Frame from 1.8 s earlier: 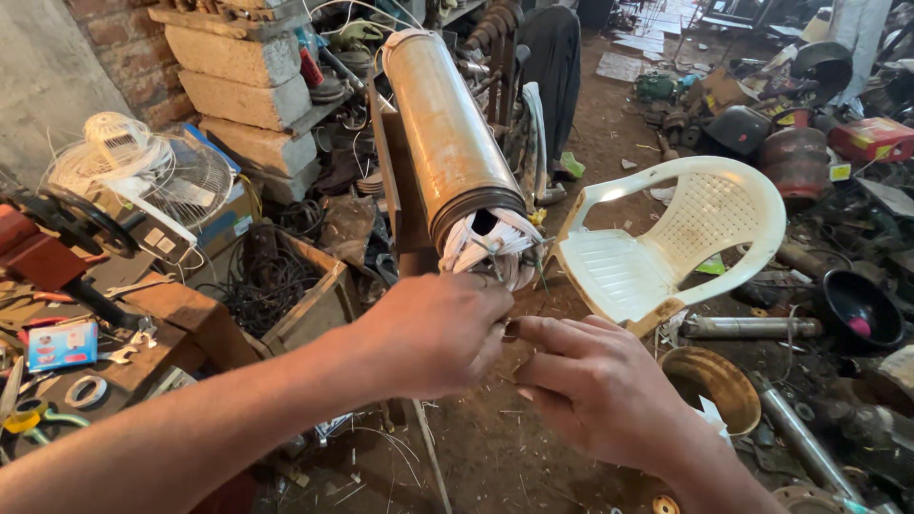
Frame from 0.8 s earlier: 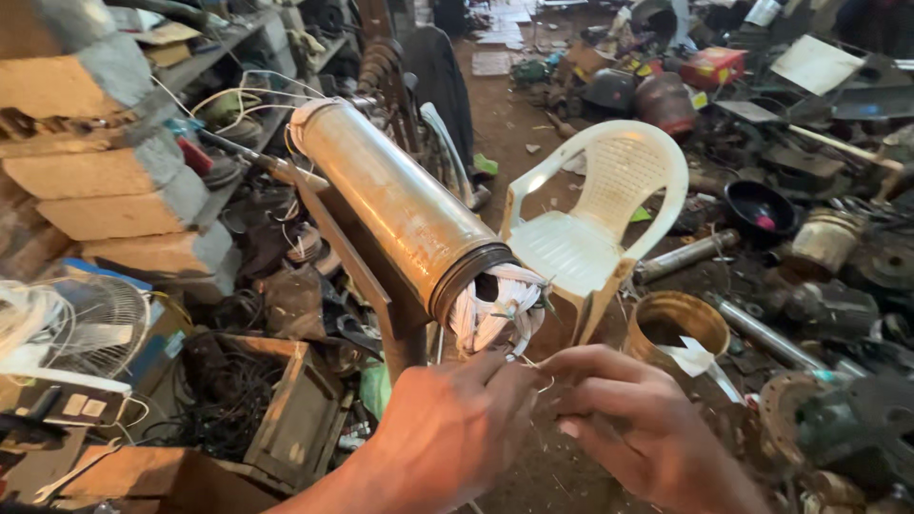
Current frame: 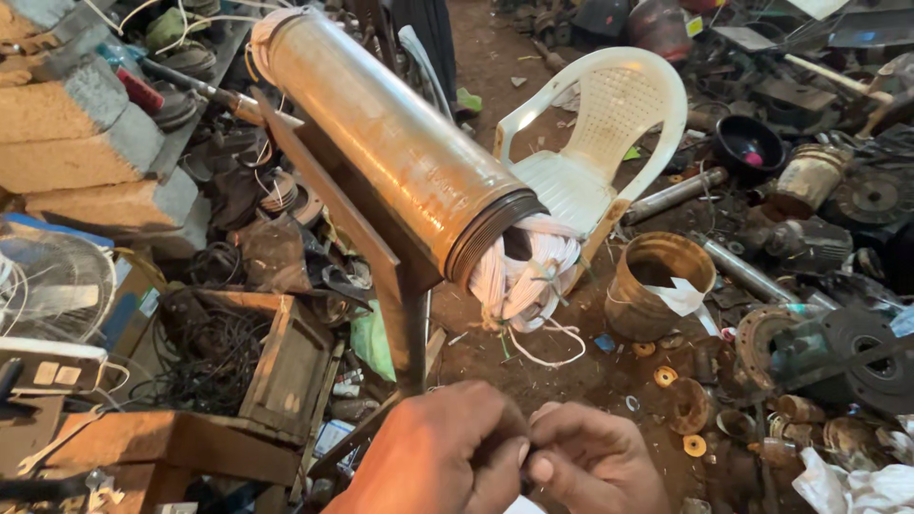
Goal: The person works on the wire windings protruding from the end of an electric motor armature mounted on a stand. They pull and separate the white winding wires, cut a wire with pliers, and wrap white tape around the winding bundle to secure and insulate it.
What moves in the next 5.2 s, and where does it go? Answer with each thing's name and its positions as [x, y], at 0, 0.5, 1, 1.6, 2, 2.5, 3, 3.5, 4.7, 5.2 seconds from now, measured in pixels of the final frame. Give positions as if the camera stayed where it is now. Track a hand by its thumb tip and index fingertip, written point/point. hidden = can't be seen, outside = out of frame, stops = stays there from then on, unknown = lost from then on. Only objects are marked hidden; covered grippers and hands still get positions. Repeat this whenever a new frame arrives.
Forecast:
piece of black insulating tape: [527, 460] [526, 435] [526, 410] [524, 414] [523, 433] [535, 380] [573, 442] [560, 328] [562, 329] [553, 373]
thin white winding lead wire: [550, 358] [573, 350] [571, 357] [575, 358] [567, 366] [575, 356] [576, 357] [556, 292] [558, 369] [560, 363]
left hand: [514, 451]/[507, 437] [513, 403]/[555, 341] [513, 396]/[544, 353] [518, 391]/[529, 370] [514, 402]/[523, 370] [518, 388]/[526, 360] [512, 391]/[518, 371] [520, 386]/[537, 355] [491, 391]/[510, 357] [499, 400]/[507, 358]
right hand: [542, 465]/[535, 449] [552, 382]/[551, 363] [536, 382]/[536, 360] [531, 387]/[528, 366] [536, 398]/[524, 378] [573, 387]/[584, 368] [580, 413]/[577, 399] [562, 316]/[555, 307] [550, 359]/[590, 336] [537, 402]/[543, 361]

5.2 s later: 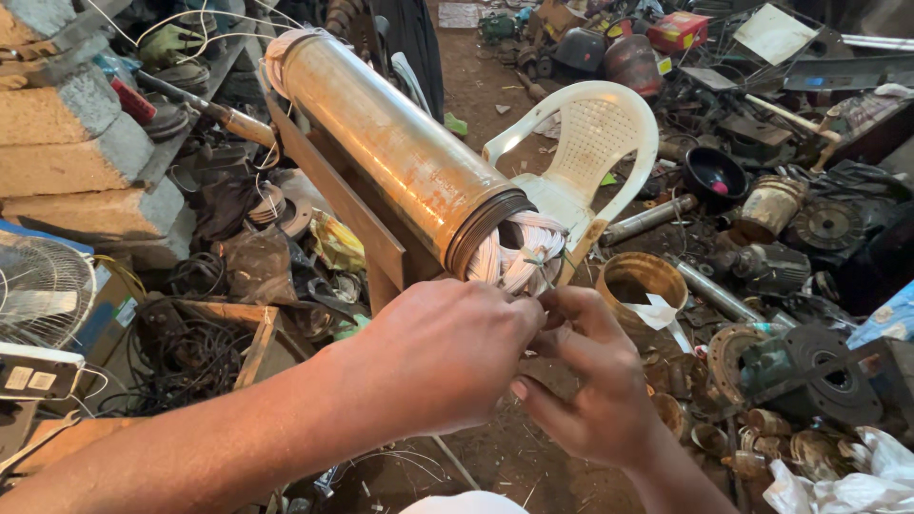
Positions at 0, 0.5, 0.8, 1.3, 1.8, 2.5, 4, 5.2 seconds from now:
piece of black insulating tape: [538, 351] [528, 393] [522, 421] [551, 313] [556, 349] [566, 420] [540, 419] [547, 306]
left hand: [491, 377]/[497, 340] [502, 354]/[507, 334] [500, 359]/[502, 344] [508, 368]/[519, 346] [484, 362]/[498, 352] [505, 358]/[511, 342] [503, 377]/[500, 354] [539, 357]/[523, 342]
right hand: [524, 381]/[529, 344] [514, 357]/[544, 351] [525, 395]/[534, 376] [555, 305]/[538, 304] [542, 344]/[567, 309] [547, 373]/[559, 360] [530, 395]/[540, 387] [551, 352]/[554, 329]

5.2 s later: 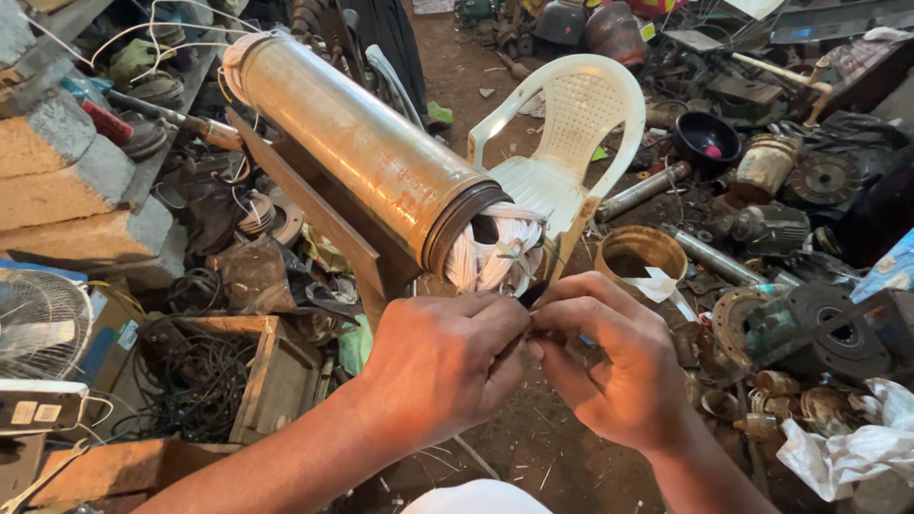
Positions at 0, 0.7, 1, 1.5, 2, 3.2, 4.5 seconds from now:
piece of black insulating tape: [531, 297] [529, 361] [528, 391] [545, 300] hidden [549, 301] [570, 320]
thin white winding lead wire: hidden [523, 336] [535, 326] hidden hidden hidden [524, 309]
left hand: [527, 350]/[510, 336] [500, 360]/[494, 335] [508, 348]/[489, 329] [521, 343]/[527, 318] [512, 356]/[497, 341] [505, 341]/[522, 311] [519, 353]/[508, 337]
right hand: [540, 343]/[540, 321] [516, 340]/[540, 318] [527, 366]/[527, 360] [530, 292]/[522, 287] [541, 347]/[544, 294] [536, 295]/[524, 286] [551, 308]/[547, 300]

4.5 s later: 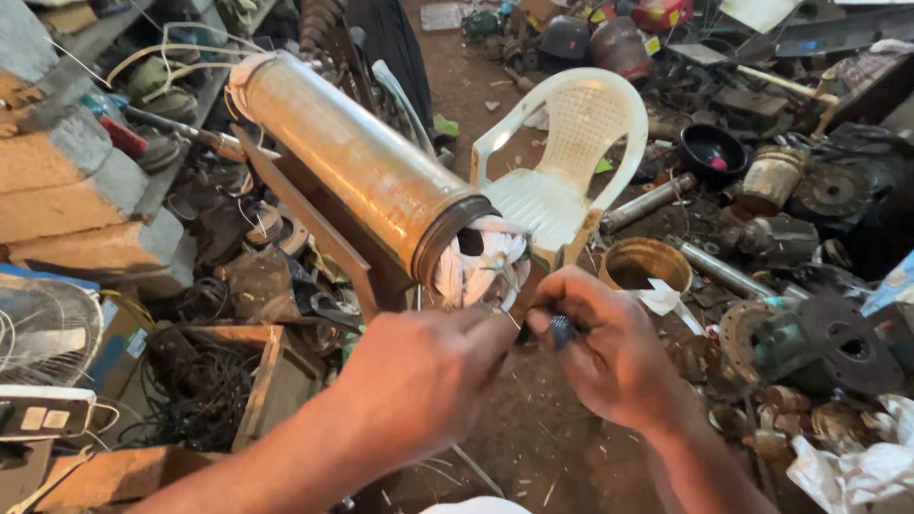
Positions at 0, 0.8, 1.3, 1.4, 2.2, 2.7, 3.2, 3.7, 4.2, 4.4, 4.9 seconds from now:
piece of black insulating tape: [558, 331] [574, 349] [585, 361] [557, 320] [509, 336] [525, 345] hidden hidden hidden hidden outside
thin white winding lead wire: [511, 320] [516, 316] [519, 313] [521, 315] [533, 333] [532, 328] [535, 337] hidden hidden hidden hidden
left hand: [506, 363]/[495, 347] [499, 356]/[496, 346] [498, 372]/[516, 341] [494, 375]/[509, 336] [515, 354]/[508, 346] [513, 364]/[497, 353] [547, 333]/[533, 323] [535, 357]/[526, 343] [565, 354]/[539, 314] [514, 473]/[462, 408] outside
right hand: [540, 319]/[537, 311] [512, 343]/[536, 320] [549, 335]/[548, 327] [533, 314]/[533, 306] [514, 392]/[497, 333] [514, 364]/[501, 340] [546, 423]/[533, 426] outside [560, 502]/[554, 485] [537, 421]/[530, 385] [393, 480]/[383, 452]

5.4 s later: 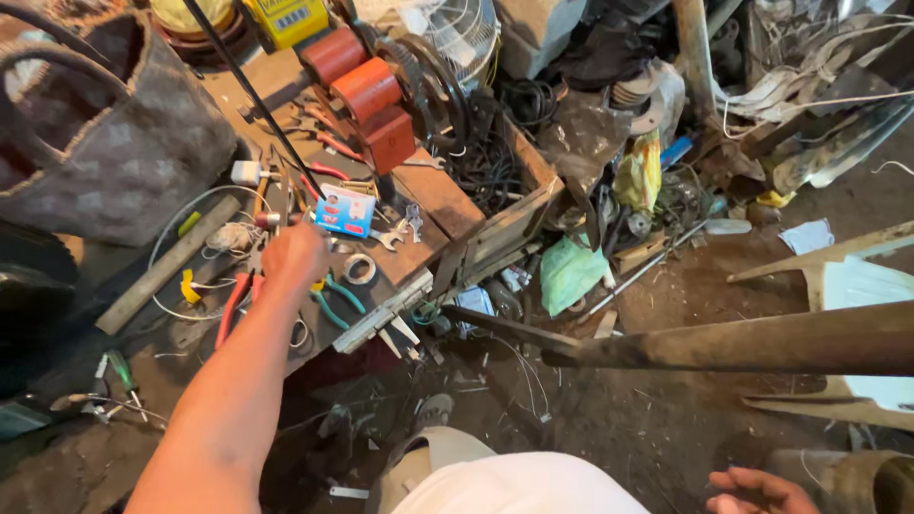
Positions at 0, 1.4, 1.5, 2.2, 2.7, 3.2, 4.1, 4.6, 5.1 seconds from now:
white tape roll: [360, 268] outside outside outside outside outside outside outside outside
left hand: [332, 243]/[317, 234] outside outside outside outside outside outside outside outside
right hand: [717, 492]/[735, 466] outside outside outside outside outside outside outside outside

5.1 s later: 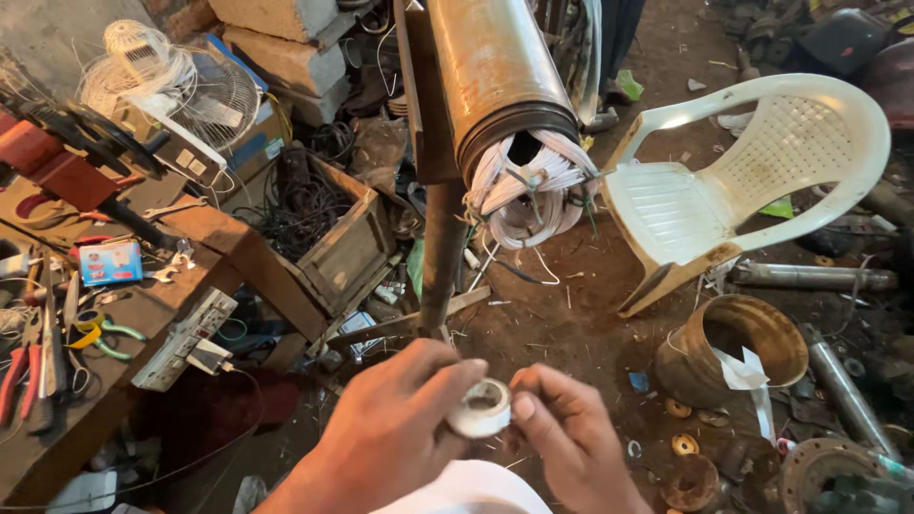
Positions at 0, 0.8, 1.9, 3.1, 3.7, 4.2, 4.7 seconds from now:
white tape roll: [480, 407] [316, 301] [399, 303] [140, 327] [76, 297] hidden hidden
strip of white tape: hidden [436, 367] [425, 302] [420, 320] [391, 339] [421, 344] [458, 350]
left hand: [476, 435]/[476, 371] [326, 269]/[320, 271] [411, 284]/[400, 291] [144, 320]/[129, 342] [251, 284]/[264, 284] [368, 369]/[368, 373] [413, 299]/[418, 281]
right hand: [520, 397]/[510, 411] [512, 406]/[511, 430] [422, 339]/[435, 284] [437, 342]/[439, 343] [402, 370]/[403, 376] [378, 391]/[391, 395] [464, 337]/[464, 326]

